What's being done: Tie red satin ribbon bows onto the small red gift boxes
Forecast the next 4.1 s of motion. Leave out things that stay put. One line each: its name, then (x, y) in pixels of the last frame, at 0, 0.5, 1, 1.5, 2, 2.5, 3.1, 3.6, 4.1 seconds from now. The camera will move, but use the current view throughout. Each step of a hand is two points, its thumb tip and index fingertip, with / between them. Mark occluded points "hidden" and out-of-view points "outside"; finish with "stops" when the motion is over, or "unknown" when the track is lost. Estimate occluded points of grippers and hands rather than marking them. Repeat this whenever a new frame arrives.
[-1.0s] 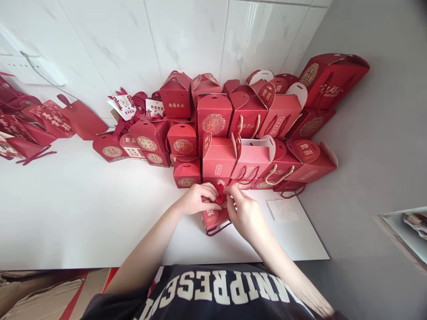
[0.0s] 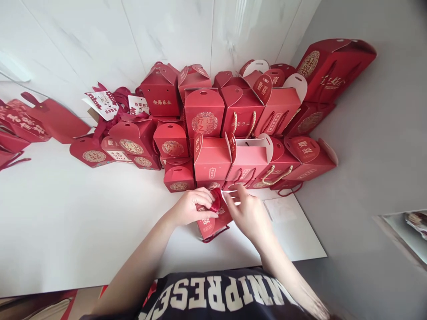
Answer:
red satin ribbon: (216, 198) (214, 196) (221, 169) (225, 165) (231, 167) (224, 172) (221, 173) (231, 170) (226, 168)
left hand: (219, 219)/(213, 216) (222, 219)/(212, 220) (220, 220)/(206, 220) (219, 220)/(205, 219) (219, 219)/(202, 219) (219, 220)/(201, 218) (219, 221)/(205, 220) (219, 223)/(215, 218) (216, 215)/(217, 212)
right hand: (227, 195)/(228, 194) (223, 191)/(220, 193) (224, 166)/(222, 168) (228, 158)/(224, 145) (234, 154)/(251, 154) (228, 151)/(224, 141) (217, 169)/(216, 147) (235, 155)/(240, 163) (230, 158)/(243, 166)

